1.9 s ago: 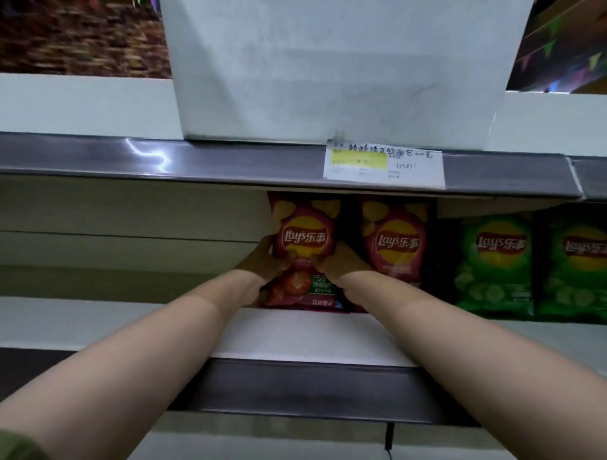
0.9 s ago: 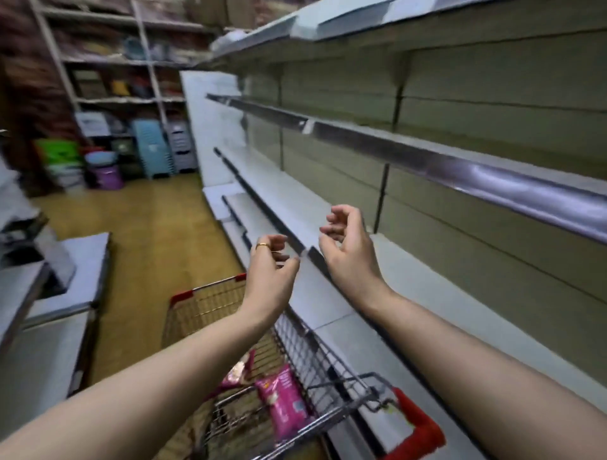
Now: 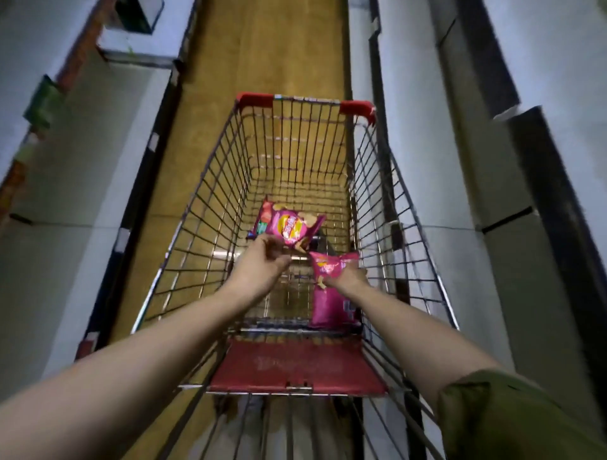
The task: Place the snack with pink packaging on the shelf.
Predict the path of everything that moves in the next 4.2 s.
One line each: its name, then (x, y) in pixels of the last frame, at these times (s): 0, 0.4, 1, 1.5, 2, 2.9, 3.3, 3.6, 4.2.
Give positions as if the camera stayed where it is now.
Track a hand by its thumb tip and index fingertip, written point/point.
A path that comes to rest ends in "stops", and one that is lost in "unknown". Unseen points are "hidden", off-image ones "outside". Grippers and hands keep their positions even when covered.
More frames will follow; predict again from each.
pink Lay's chip bag: (334, 287) (334, 287) (333, 260) (469, 198) hidden hidden hidden hidden hidden
left hand: (289, 254)/(285, 241) (283, 274)/(278, 269) (308, 262)/(296, 255) (453, 302)/(394, 193) unknown
right hand: (323, 278)/(355, 261) (319, 291)/(340, 272) (338, 276)/(335, 252) (508, 260)/(476, 166) unknown

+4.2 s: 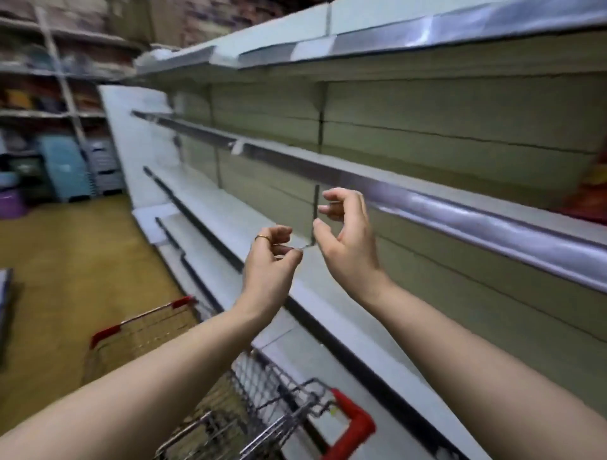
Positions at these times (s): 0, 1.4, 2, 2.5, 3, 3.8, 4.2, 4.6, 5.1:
pink Lay's chip bag: hidden (163, 405) (174, 332) (227, 255) (419, 189) outside outside outside outside
left hand: (298, 248)/(293, 230) (153, 427)/(147, 424) (175, 345)/(161, 333) (226, 268)/(220, 257) (422, 196)/(414, 193) outside outside outside outside
right hand: (318, 221)/(320, 197) (170, 413)/(178, 416) (195, 319)/(195, 315) (250, 206)/(250, 204) (424, 187)/(454, 143) outside outside outside outside

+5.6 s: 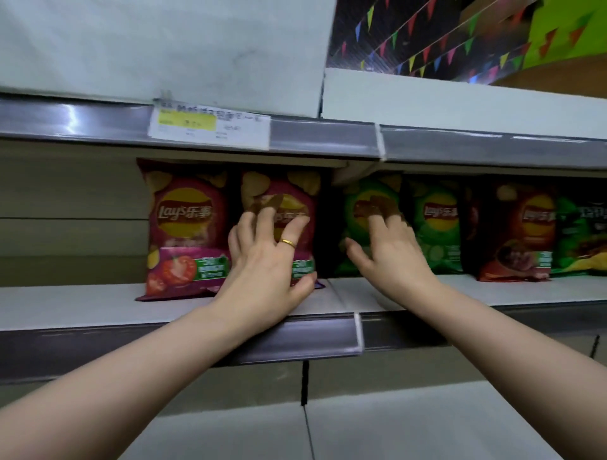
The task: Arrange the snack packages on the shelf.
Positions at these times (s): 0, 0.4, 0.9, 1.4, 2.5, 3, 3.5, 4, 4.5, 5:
red Lay's chip bag: (522, 230) (522, 230) (522, 230) (522, 230) (522, 230) (501, 231) (496, 229) (508, 228) (498, 229) (498, 229)
left hand: (313, 266)/(302, 210) (402, 256)/(382, 223) (395, 264)/(390, 203) (392, 254)/(380, 183) (510, 249)/(477, 209) (521, 263)/(485, 254) (522, 271)/(482, 226) (523, 272)/(497, 198) (599, 248)/(570, 211) (577, 262)/(552, 198)
right hand: (349, 236)/(367, 224) (413, 241)/(419, 200) (403, 260)/(404, 201) (408, 260)/(410, 192) (561, 217)/(561, 214) (500, 241)/(501, 184) (510, 258)/(498, 229) (538, 245)/(536, 220) (572, 241)/(592, 195) (557, 238)/(580, 195)

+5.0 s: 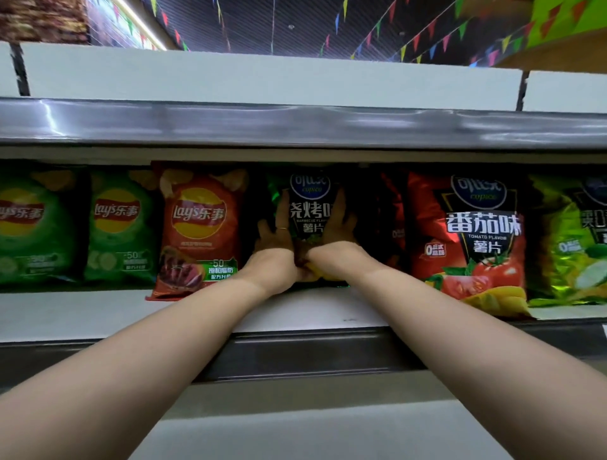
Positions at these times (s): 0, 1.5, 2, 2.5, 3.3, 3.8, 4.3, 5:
red Copico tomato chip bag: (471, 242) (452, 241) (442, 237) (475, 244) (461, 247) stops
left hand: (318, 274)/(286, 191) (477, 293)/(410, 214) (496, 298)/(405, 198) (547, 280)/(493, 190) (579, 276)/(540, 217) outside outside outside
right hand: (289, 242)/(339, 186) (474, 217)/(493, 192) (478, 224)/(494, 188) (578, 228)/(566, 192) (567, 233)/(561, 223) outside outside outside

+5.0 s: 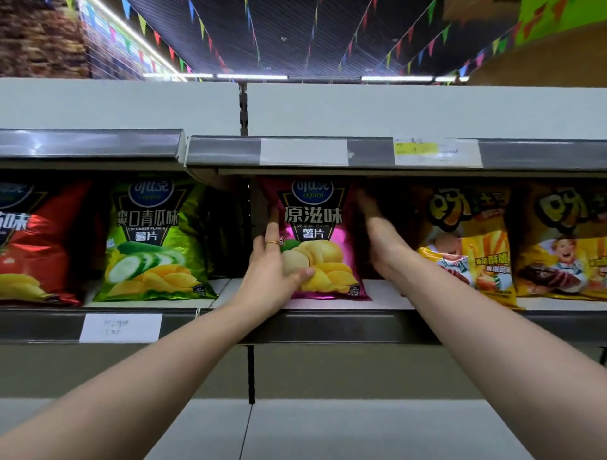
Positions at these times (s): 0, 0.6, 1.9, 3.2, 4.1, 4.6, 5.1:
magenta Copico chip bag: (315, 239) (308, 240) (294, 240) stops
yellow potato stick bag: (467, 245) (467, 245) (451, 243) (399, 243) (424, 238) stops
yellow potato stick bag: (564, 242) (564, 242) (564, 242) (564, 242) (564, 242) (561, 239) (536, 241)
left hand: (314, 268)/(274, 215) (301, 262)/(266, 214) (479, 268)/(420, 222) (417, 260)/(391, 232) (446, 261)/(425, 206) (573, 272)/(529, 214) (554, 268)/(517, 229)
right hand: (346, 193)/(334, 212) (322, 190)/(325, 215) (482, 232)/(487, 226) (422, 203)/(405, 217) (490, 212)/(492, 199) (595, 218)/(596, 215) (573, 203)/(555, 206)

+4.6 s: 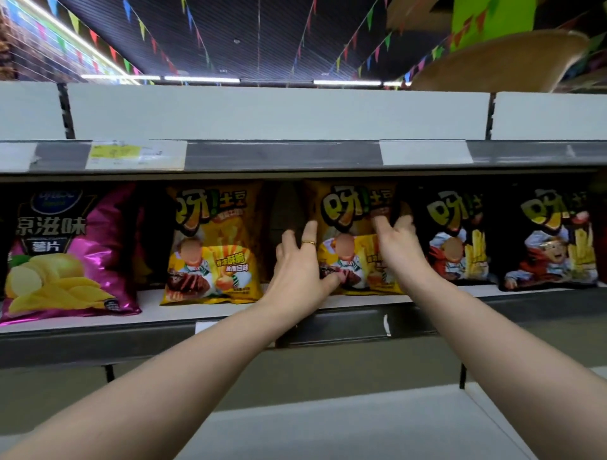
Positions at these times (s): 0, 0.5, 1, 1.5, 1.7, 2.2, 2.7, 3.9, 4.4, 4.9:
yellow potato stick bag: (356, 237) (350, 238) (337, 238) (321, 240) (327, 238) stops
black potato stick bag: (453, 234) (453, 234) (453, 234) (453, 234) (453, 234) (453, 234) (453, 234) (423, 235) (411, 237) (408, 237)
left hand: (343, 270)/(312, 214) (346, 266)/(326, 229) (335, 268)/(311, 241) (315, 270)/(294, 233) (316, 267)/(296, 233) (315, 268)/(295, 249) (385, 261)/(377, 194) (437, 249)/(399, 229) (419, 251)/(384, 221) (416, 253)/(383, 229)
right hand: (375, 215)/(392, 212) (382, 200)/(367, 204) (361, 190)/(337, 206) (345, 188)/(325, 204) (357, 183)/(337, 206) (314, 225)/(354, 187) (421, 213)/(435, 188) (440, 182)/(420, 198) (440, 185)/(410, 200) (441, 186)/(416, 201)

